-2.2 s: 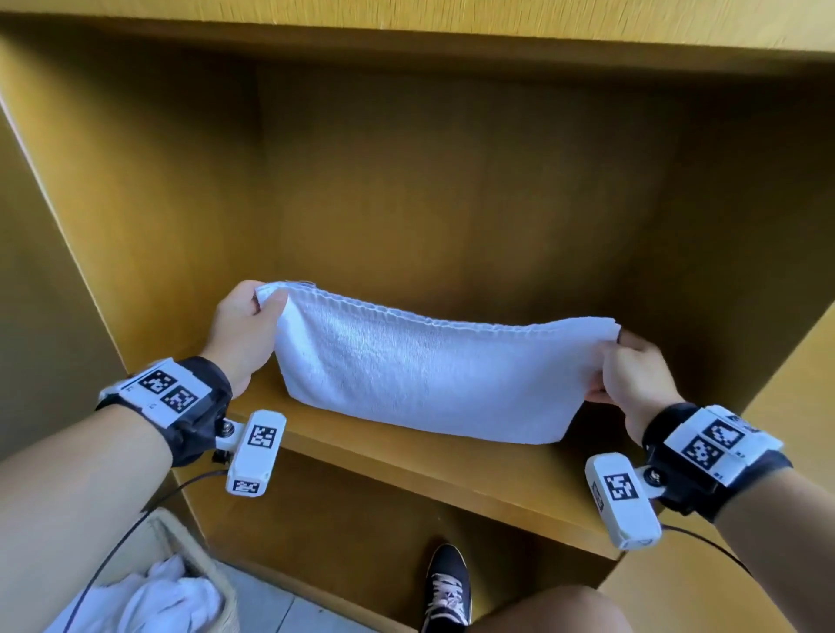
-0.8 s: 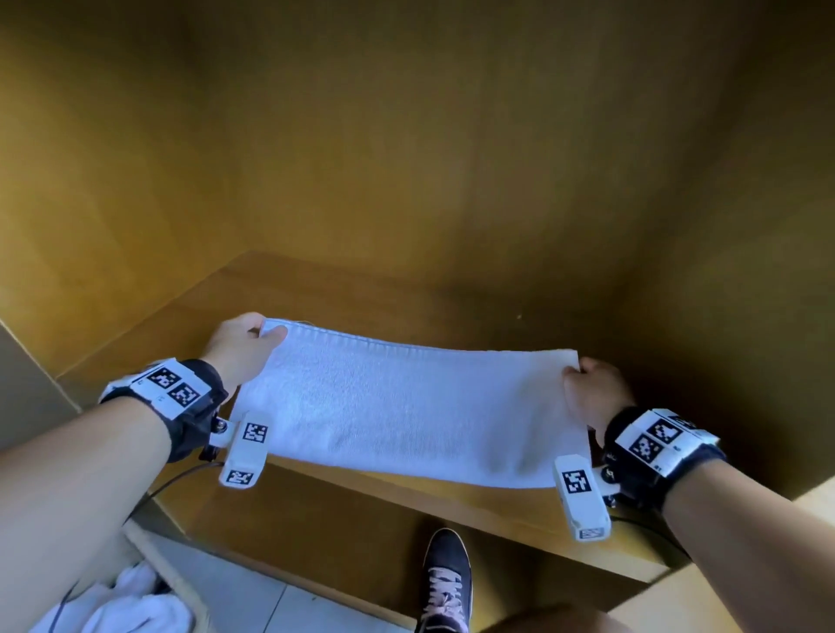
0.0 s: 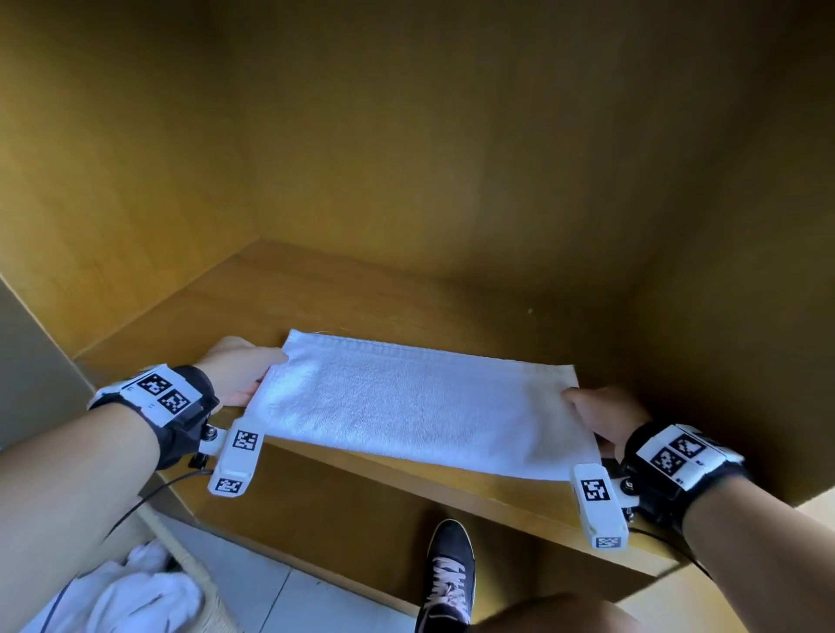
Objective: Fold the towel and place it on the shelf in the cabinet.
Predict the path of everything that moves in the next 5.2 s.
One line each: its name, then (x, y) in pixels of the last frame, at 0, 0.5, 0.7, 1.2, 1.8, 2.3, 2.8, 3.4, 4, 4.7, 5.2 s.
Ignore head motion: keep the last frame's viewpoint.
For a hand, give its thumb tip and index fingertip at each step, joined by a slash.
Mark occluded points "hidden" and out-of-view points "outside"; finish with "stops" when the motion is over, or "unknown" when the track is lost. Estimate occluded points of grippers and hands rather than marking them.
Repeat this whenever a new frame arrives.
white towel: (420, 405) (426, 401) (427, 395) (423, 395) (427, 392) (424, 376) stops
left hand: (285, 363)/(278, 373) (277, 341)/(272, 366) (283, 321)/(278, 343) (308, 323)/(284, 333) (309, 316)/(301, 322) (318, 358)/(296, 368) (300, 369)/(281, 387) (266, 435)/(239, 459) (225, 474)/(202, 504) outside outside
right hand: (562, 402)/(566, 414) (567, 423)/(565, 424) (567, 426)/(560, 432) (552, 394)/(553, 405) (554, 377)/(554, 388) (467, 395)/(479, 407) (492, 428)/(514, 436) (510, 443)/(514, 457) (337, 411)/(356, 420) (116, 516)/(152, 513) (98, 611)/(123, 587)

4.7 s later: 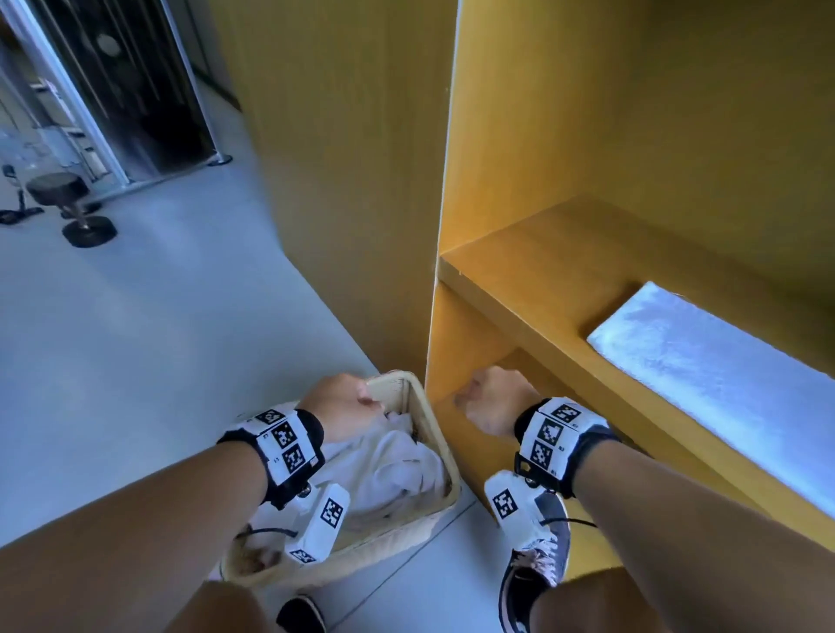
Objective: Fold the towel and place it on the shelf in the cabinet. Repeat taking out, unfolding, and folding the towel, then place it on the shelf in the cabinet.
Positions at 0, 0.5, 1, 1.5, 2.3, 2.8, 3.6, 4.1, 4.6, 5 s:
white towel: (389, 459) (389, 459) (387, 462) (387, 450) (361, 417) (365, 368) (397, 323) (389, 315) (382, 382) (395, 434)
left hand: (378, 406)/(364, 419) (344, 449)/(322, 464) (395, 474)/(380, 466) (370, 435)/(363, 444) (382, 332)/(368, 319) (379, 130)/(403, 162) outside outside (258, 141)/(247, 174) (316, 342)/(344, 352)
right hand: (457, 391)/(471, 402) (396, 446)/(410, 440) (407, 450)/(401, 453) (398, 451)/(403, 440) (388, 350)/(404, 356) (371, 261)/(397, 245) (479, 131)/(502, 121) (435, 225)/(460, 269) (482, 259)/(485, 299) (460, 335)/(456, 369)

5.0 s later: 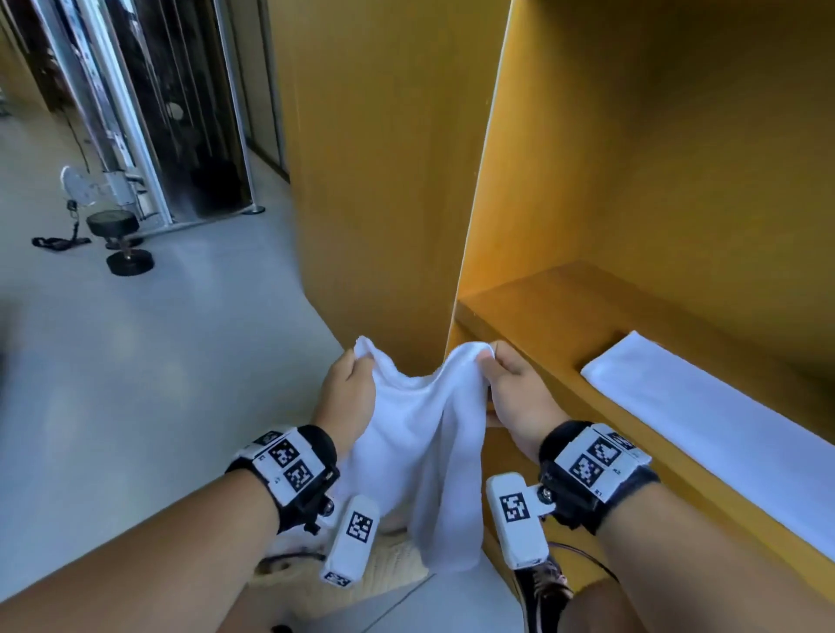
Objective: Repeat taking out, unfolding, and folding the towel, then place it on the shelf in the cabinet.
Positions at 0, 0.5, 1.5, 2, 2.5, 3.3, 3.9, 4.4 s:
white towel: (417, 437) (451, 466) (416, 414) (424, 400) (424, 431) (434, 437) (431, 445) (432, 450)
left hand: (364, 349)/(384, 360) (461, 466)/(446, 456) unknown
right hand: (480, 349)/(476, 376) (466, 385)/(475, 413) (433, 462)/(443, 468) (476, 401)/(478, 424) (487, 385)/(474, 401) (489, 368)/(476, 374) (441, 422)/(443, 423) (475, 409)/(455, 409)

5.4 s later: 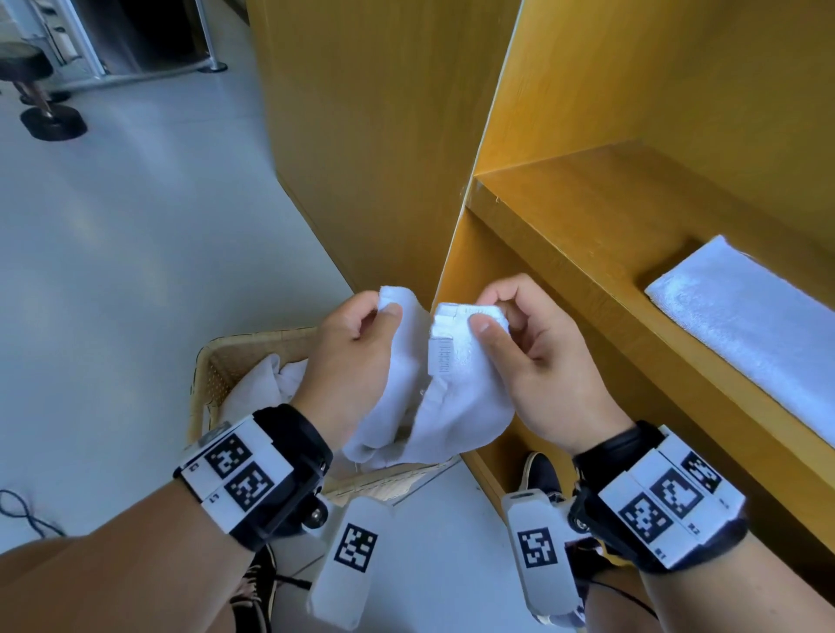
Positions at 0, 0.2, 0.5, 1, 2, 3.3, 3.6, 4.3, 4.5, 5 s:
white towel: (437, 392) (439, 387) (448, 390) (434, 395) (397, 390) (382, 375) (399, 376) (411, 399) (417, 393) (451, 376)
left hand: (392, 305)/(378, 338) (414, 298)/(408, 322) (429, 312)/(444, 312) (421, 313)/(401, 348) (281, 287)/(251, 321) (262, 261)/(274, 287) (334, 273)/(327, 308) (420, 313)/(420, 334) (403, 307)/(413, 321) (417, 350)/(418, 338)
right hand: (480, 316)/(482, 324) (472, 319)/(472, 326) (470, 315)/(471, 318) (444, 329)/(464, 354) (500, 367)/(568, 389) (519, 383)/(521, 386) (522, 392)/(526, 389) (436, 346)/(462, 367) (453, 324)/(456, 349) (506, 290)/(484, 292)

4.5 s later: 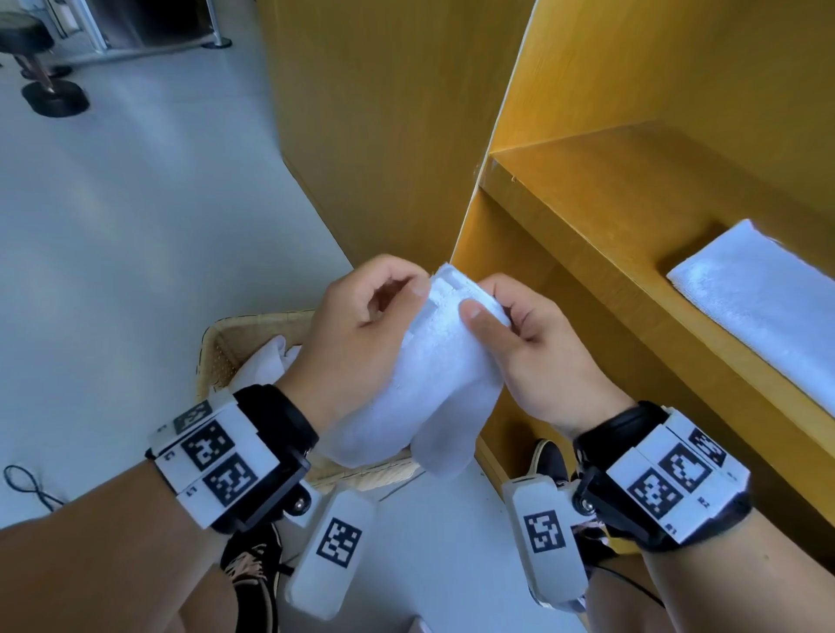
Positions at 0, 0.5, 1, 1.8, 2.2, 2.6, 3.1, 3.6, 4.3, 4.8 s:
white towel: (431, 375) (465, 359) (468, 365) (482, 360) (483, 369) (499, 361) (534, 361) (570, 376) (610, 316) (781, 200)
left hand: (417, 286)/(427, 300) (430, 331)/(432, 318) (460, 326)/(451, 297) (461, 325)/(453, 311) (471, 330)/(466, 335) (485, 329)/(445, 354) (505, 416)/(424, 420) (502, 486)/(464, 486) (507, 430)/(492, 425) (582, 408)/(548, 409)
right hand: (469, 304)/(471, 330) (526, 270)/(502, 272) (513, 276)/(489, 283) (514, 273)/(494, 284) (517, 281)/(494, 291) (551, 271)/(526, 278) (586, 260)/(568, 267) (669, 245)/(679, 257) (758, 103)/(743, 112) unknown

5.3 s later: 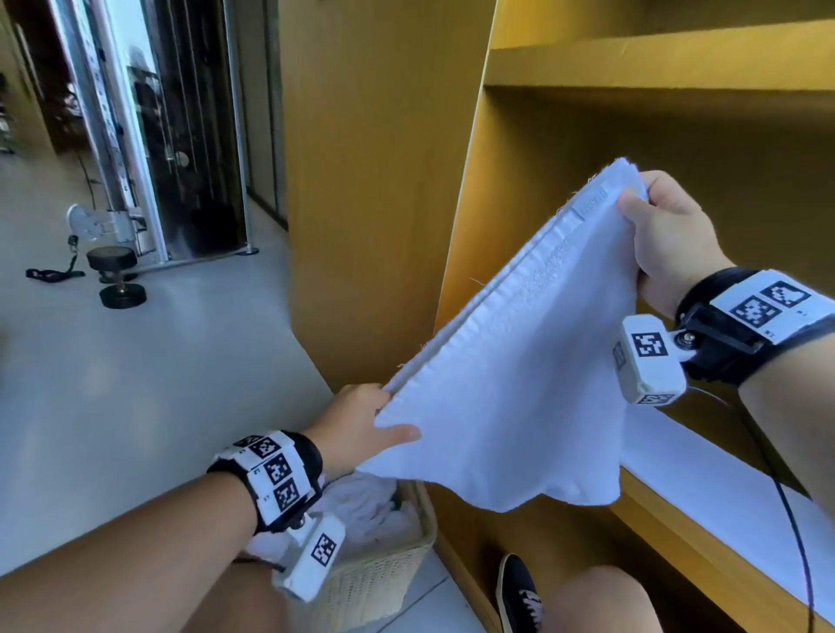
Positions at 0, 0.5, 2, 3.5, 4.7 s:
white towel: (528, 365) (525, 373) (697, 351) (752, 376) (669, 498)
left hand: (420, 430)/(388, 437) (376, 336)/(314, 329) (529, 202)/(515, 194) (605, 244)/(600, 247) (539, 395)/(543, 401)
right hand: (626, 198)/(611, 195) (730, 196)/(711, 203) outside outside outside

